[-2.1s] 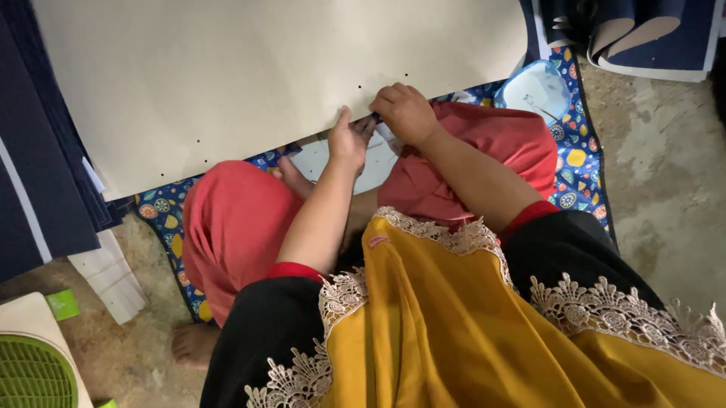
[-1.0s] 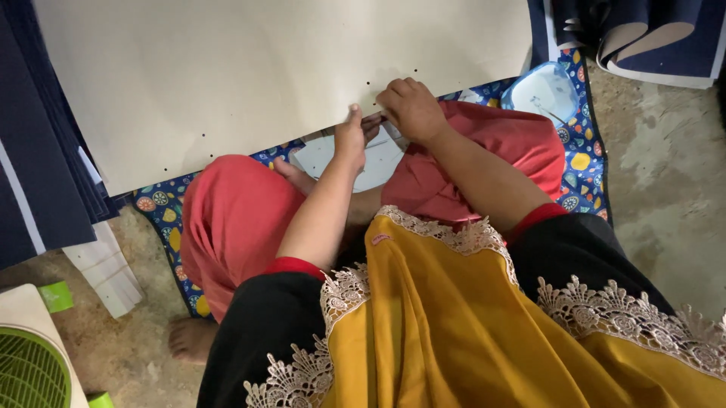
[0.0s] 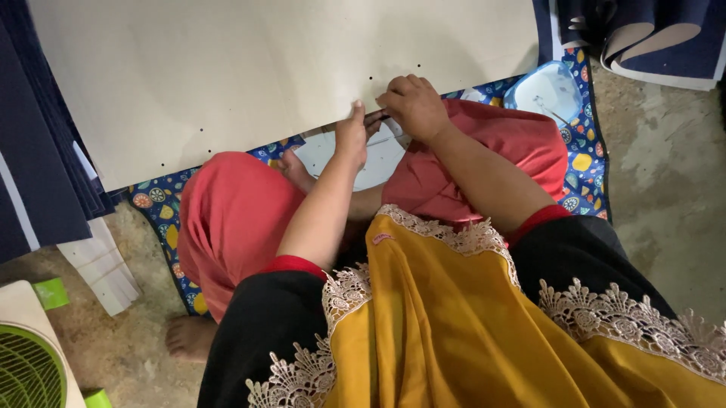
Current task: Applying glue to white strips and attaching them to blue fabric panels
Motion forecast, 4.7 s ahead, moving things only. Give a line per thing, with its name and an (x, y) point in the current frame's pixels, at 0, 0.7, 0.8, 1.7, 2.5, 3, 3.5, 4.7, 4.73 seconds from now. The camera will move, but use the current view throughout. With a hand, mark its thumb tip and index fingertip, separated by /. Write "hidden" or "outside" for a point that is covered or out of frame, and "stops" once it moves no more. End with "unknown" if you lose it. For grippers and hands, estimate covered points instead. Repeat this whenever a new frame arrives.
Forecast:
large blue fabric panel with beige backing: (293, 68) (318, 51) (323, 46) (312, 65) (298, 67) stops
white strip with punched holes: hidden hidden hidden hidden hidden (336, 123) (314, 105) (333, 117) (332, 116)
left hand: (359, 101)/(361, 102) (286, 80)/(283, 84) (248, 84)/(245, 87) (183, 122)/(163, 133) (365, 149)/(349, 132) (336, 110)/(317, 92) (293, 99)/(292, 77) (340, 104)/(328, 87) (341, 104)/(328, 87)
right hand: (383, 110)/(383, 100) (411, 87)/(395, 80) (416, 86)/(400, 78) (412, 104)/(397, 82) (385, 114)/(379, 105) (370, 170)/(372, 160) (377, 146)/(379, 141) (380, 137)/(365, 138) (383, 136)/(366, 137)

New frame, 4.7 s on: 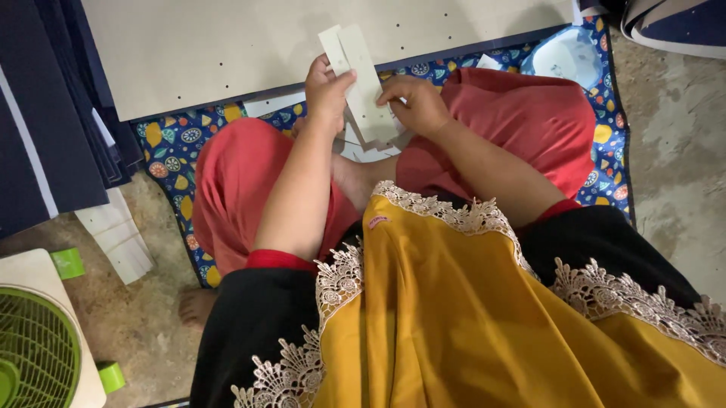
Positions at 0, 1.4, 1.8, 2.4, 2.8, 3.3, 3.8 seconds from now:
white strip with punched holes: (345, 86) (350, 81) (355, 83) (392, 26) (374, 14) (377, 10) (378, 1)
white strip with punched holes: (368, 83) (374, 73) (376, 75) (411, 31) (396, 21) (399, 14) (395, 13)
left hand: (354, 72)/(341, 55) (359, 68)/(349, 55) (365, 69)/(352, 54) (381, 74)/(374, 56) (364, 54)/(348, 30) (374, 75)/(366, 46) (373, 73)/(359, 45)
right hand: (397, 102)/(379, 103) (379, 98)/(380, 88) (373, 107)/(372, 87) (392, 51)/(397, 46) (397, 54)/(399, 47) (380, 77)/(380, 55) (379, 81)/(374, 53)

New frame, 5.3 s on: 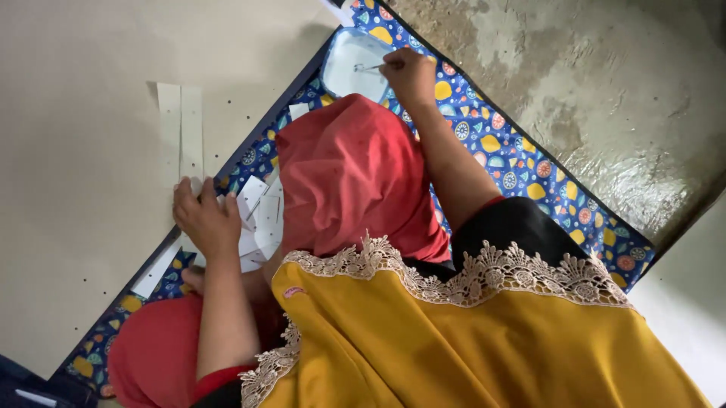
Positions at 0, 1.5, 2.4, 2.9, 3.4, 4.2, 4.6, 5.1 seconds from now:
thin glue applicator stick: (375, 67) (375, 70) (359, 58) (351, 61) (349, 60) (290, 60) (177, 148) (184, 134)
right hand: (384, 69)/(385, 60) (392, 58)/(391, 66) (374, 42)/(377, 46) (366, 43)/(371, 50) (367, 42)/(375, 54) (324, 30)/(329, 31) (193, 117)/(193, 117) (202, 100)/(197, 100)

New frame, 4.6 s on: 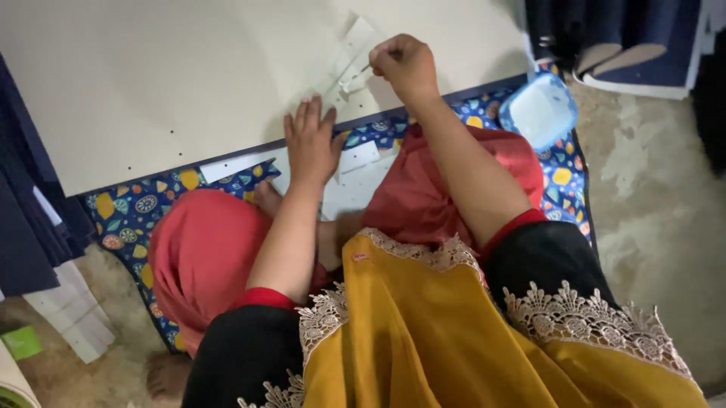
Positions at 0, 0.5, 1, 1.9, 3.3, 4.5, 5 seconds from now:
thin glue applicator stick: (361, 73) (368, 67) (351, 80) (353, 78) (368, 69) (339, 81) (361, 50)
left hand: (344, 135)/(333, 110) (348, 127)/(335, 114) (347, 124)/(336, 114) stops
right hand: (377, 57)/(376, 56) (383, 48)/(381, 45) (365, 62)/(361, 64) (369, 58)/(366, 59) (382, 51)/(381, 52) (348, 85)/(348, 87) (383, 53)/(379, 60)

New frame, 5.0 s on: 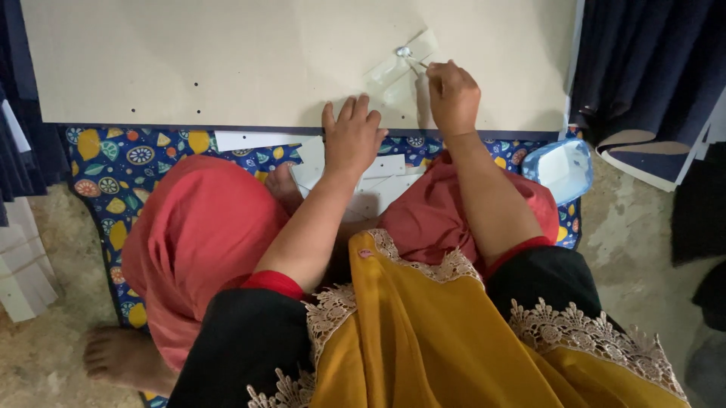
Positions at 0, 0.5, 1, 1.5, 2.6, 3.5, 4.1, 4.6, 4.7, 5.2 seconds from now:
white strip with punched holes: (390, 62) (390, 62) (390, 62) (390, 62) (375, 56) (392, 63) (395, 67) (391, 69) (393, 71) (423, 75)
thin glue applicator stick: (416, 61) (397, 84) (395, 82) (422, 64) (454, 58) (442, 59) (441, 62) (441, 79) (511, 80) (552, 175)
left hand: (384, 129)/(374, 118) (382, 128)/(374, 117) (382, 128)/(373, 118) (382, 130)/(373, 118) (347, 104)/(339, 87) (342, 96)/(352, 77) (342, 97)/(352, 79) (345, 100)/(352, 80) (347, 103)/(352, 83) (368, 112)/(366, 98)
right hand: (437, 72)/(432, 77) (423, 86)/(416, 90) (421, 85)/(416, 86) (443, 68)/(440, 70) (479, 71)/(484, 67) (472, 65)/(475, 60) (468, 65)/(473, 63) (479, 83)/(480, 81) (544, 93)/(549, 87) (570, 187)/(574, 186)

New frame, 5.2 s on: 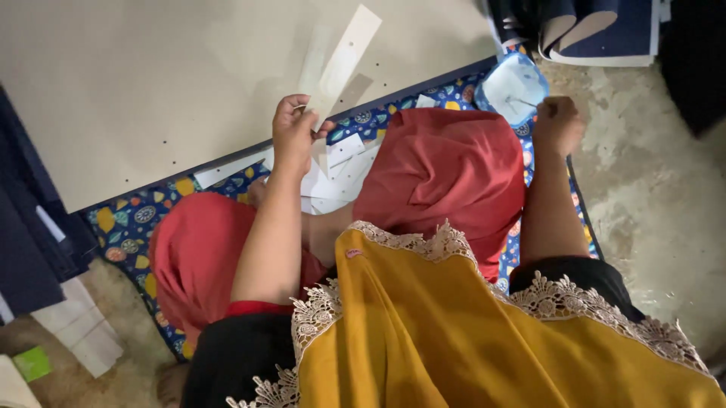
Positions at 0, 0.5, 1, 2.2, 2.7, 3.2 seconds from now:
white strip with punched holes: (344, 61) (348, 84) (339, 93) (365, 96) stops
left hand: (314, 113)/(306, 101) (289, 110)/(305, 110) (292, 111)/(304, 119) (333, 119)/(336, 107) stops
right hand: (545, 107)/(548, 104) (499, 75)/(500, 57) (388, 99)/(394, 81) (400, 92)/(399, 71) stops

